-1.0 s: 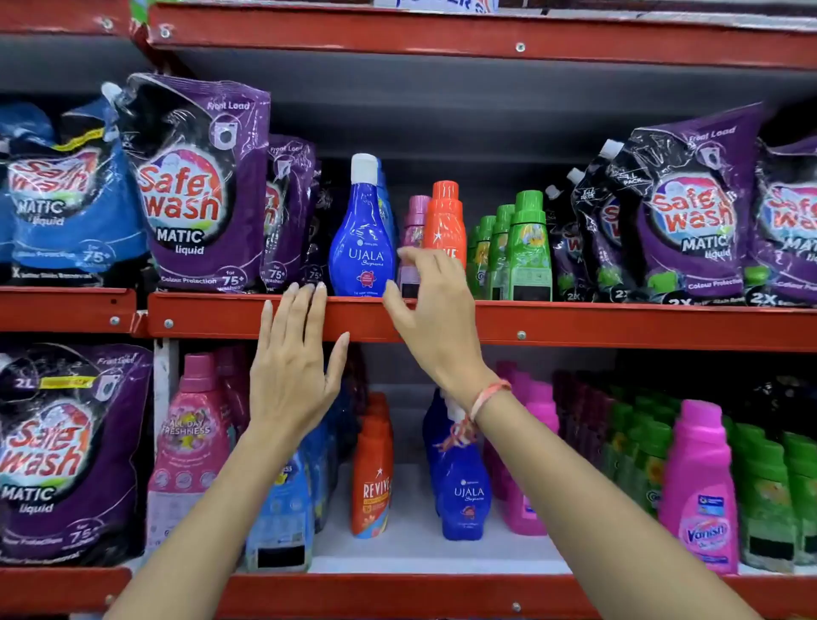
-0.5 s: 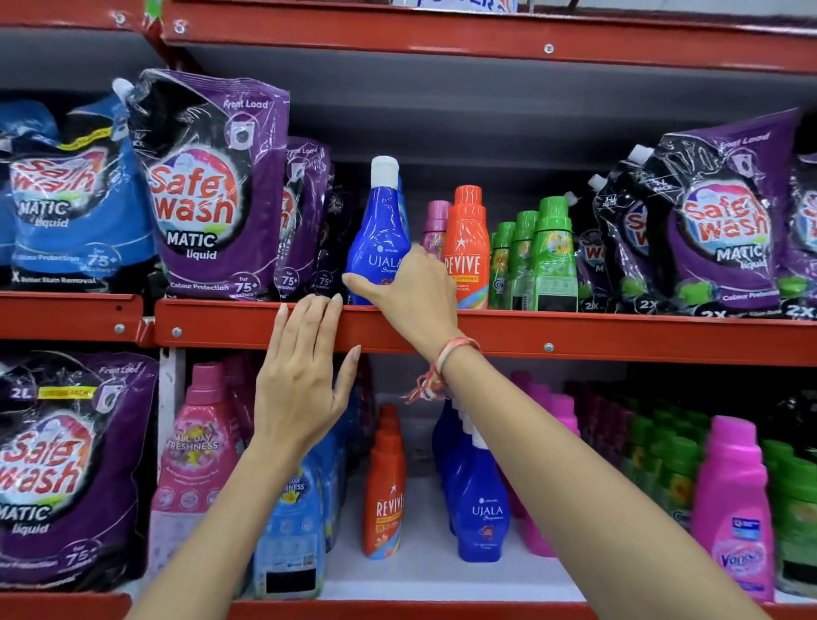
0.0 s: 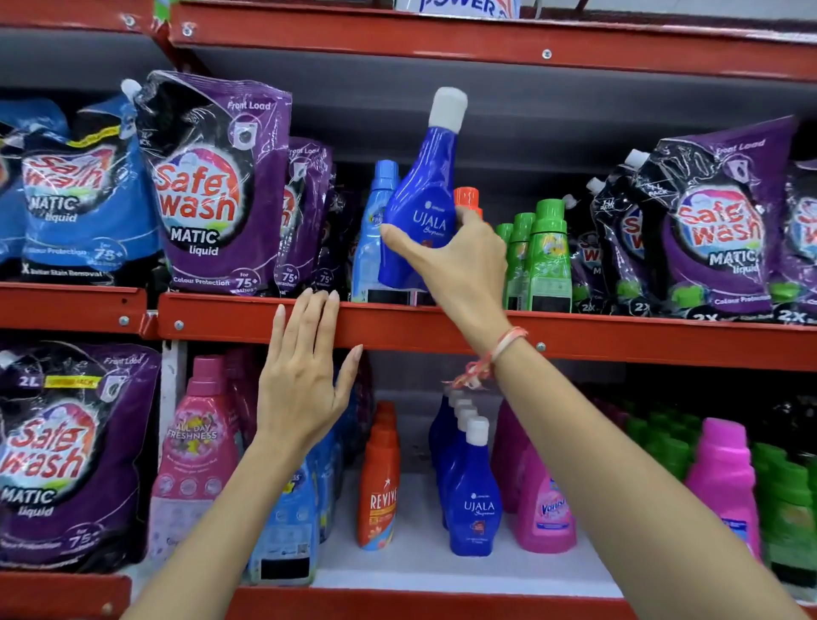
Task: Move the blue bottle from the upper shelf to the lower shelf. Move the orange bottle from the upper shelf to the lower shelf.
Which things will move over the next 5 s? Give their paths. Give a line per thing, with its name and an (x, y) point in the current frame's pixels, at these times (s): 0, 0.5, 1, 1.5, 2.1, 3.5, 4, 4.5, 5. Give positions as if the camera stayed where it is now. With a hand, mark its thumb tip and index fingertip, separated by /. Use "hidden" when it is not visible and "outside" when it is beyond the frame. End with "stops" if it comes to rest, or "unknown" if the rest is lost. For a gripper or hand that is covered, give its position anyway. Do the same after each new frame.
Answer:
dark blue Ujala bottle with white cap: (423, 203) (493, 368) (482, 502) (483, 512) (488, 522) stops
orange Revive bottle: (467, 217) (467, 217) (467, 217) (467, 217) (467, 217) (515, 268) (431, 473) (393, 517) (394, 518)
left hand: (352, 341)/(327, 293) (386, 474)/(366, 426) (388, 565)/(367, 528) (407, 590)/(357, 550) (408, 594)/(352, 578) (409, 591)/(352, 581) (410, 592)/(348, 582) stops
right hand: (379, 224)/(429, 219) (455, 407)/(503, 360) (455, 549)/(501, 490) (461, 565)/(500, 505) (478, 454)/(486, 431) (494, 296)/(505, 292) (414, 501)/(437, 477) (376, 538)/(404, 518) (450, 547)/(455, 539)

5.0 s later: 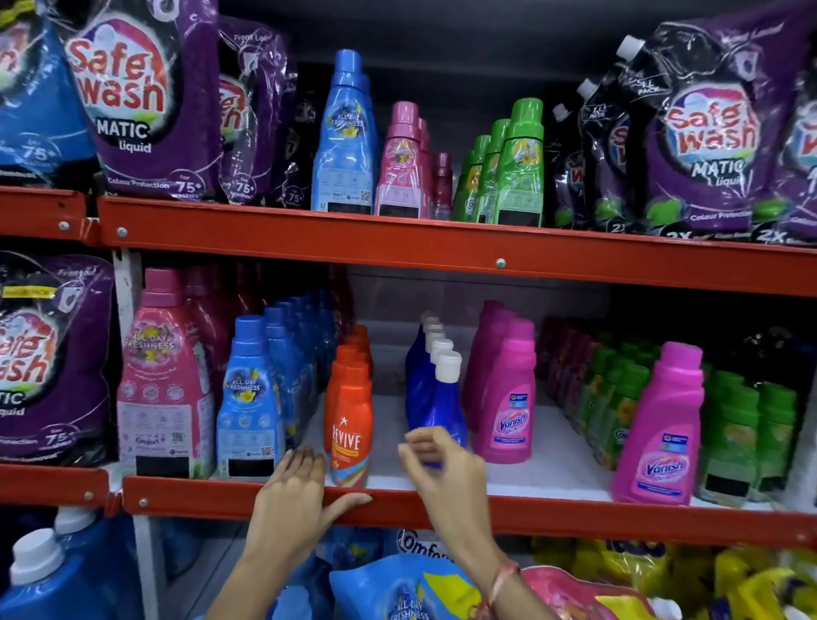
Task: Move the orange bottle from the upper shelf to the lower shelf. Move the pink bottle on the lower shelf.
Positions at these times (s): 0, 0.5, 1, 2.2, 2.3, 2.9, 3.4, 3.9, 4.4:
bright pink Vanish bottle: (664, 427) (668, 424) (623, 409) (516, 413) stops
left hand: (365, 489)/(309, 484) (367, 490)/(309, 488) (362, 481)/(304, 488) (292, 394)/(344, 425) (288, 402)/(338, 428) (296, 417)/(325, 429) (403, 409)/(436, 428) (394, 402)/(425, 426) (472, 415)/(487, 438)
right hand: (400, 451)/(404, 444) (609, 454)/(687, 454) (586, 431)/(653, 431) (375, 414)/(355, 449) (383, 413)/(360, 448) (378, 425)/(373, 424) (459, 417)/(462, 419) (468, 422)/(457, 423) (562, 413)/(546, 422)

